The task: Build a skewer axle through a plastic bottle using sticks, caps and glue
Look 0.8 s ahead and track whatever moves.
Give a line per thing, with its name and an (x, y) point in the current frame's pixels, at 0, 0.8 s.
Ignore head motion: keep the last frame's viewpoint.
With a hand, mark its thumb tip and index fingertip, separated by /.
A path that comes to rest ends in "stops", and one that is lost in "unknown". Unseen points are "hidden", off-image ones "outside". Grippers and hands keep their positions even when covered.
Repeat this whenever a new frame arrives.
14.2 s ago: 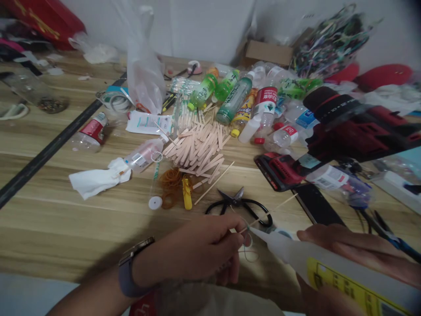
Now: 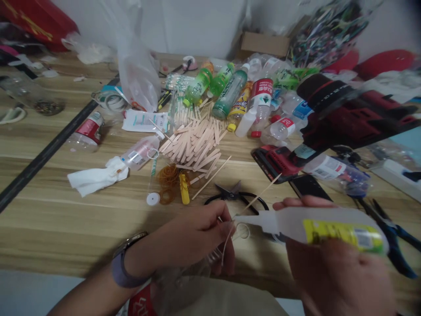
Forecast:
clear red-labelled plastic bottle with skewer: (164, 290) (160, 259)
left hand: (248, 221)/(227, 235) (229, 168)/(211, 181)

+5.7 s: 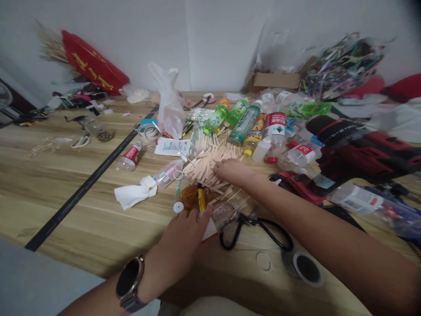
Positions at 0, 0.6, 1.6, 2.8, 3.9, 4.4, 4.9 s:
black-handled scissors: (252, 229) (252, 229) (252, 229) (288, 259) (323, 294) (351, 312) hidden
flat wooden popsicle stick: hidden (226, 192) (242, 244) (244, 224) (270, 240) outside (293, 287)
left hand: (198, 237)/(210, 208) (216, 227)/(204, 193) (228, 248)/(233, 254) (236, 232)/(239, 249) (264, 249)/(261, 270) (339, 303)/outside (268, 273)/(268, 293)

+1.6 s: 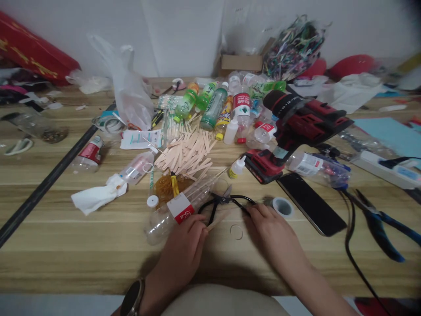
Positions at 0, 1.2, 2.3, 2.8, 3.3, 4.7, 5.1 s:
black-handled scissors: (227, 203) (252, 224) (277, 246) (296, 254) hidden (254, 229) (248, 228)
flat wooden popsicle stick: (216, 221) (217, 203) (235, 212) (328, 268) (258, 247) (234, 232) (234, 230)
left hand: (202, 228)/(209, 232) (209, 211)/(213, 227) (228, 221)/(229, 240) (287, 249)/(290, 269) (238, 240)/(238, 258) (228, 242)/(229, 240) (226, 244)/(231, 238)
right hand: (248, 214)/(248, 215) (291, 244)/(283, 241) (310, 232)/(315, 251) (289, 265)/(270, 252) unknown

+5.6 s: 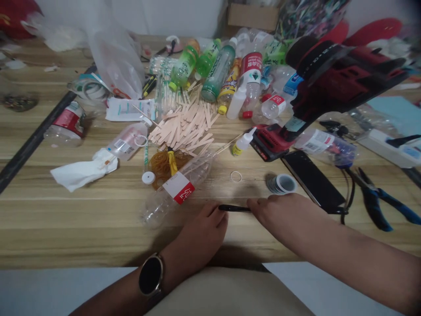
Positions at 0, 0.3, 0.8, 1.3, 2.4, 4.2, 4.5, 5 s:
black-handled scissors: (245, 209) (247, 205) (252, 200) (292, 207) (282, 218) (305, 193) (283, 215) (266, 222)
flat wooden popsicle stick: (237, 208) (239, 209) (243, 210) (244, 196) (251, 183) hidden (233, 182) (236, 182)
left hand: (220, 223)/(226, 214) (223, 231)/(226, 219) (230, 213)/(232, 216) (232, 206)/(237, 212) (236, 199)/(238, 212) unknown

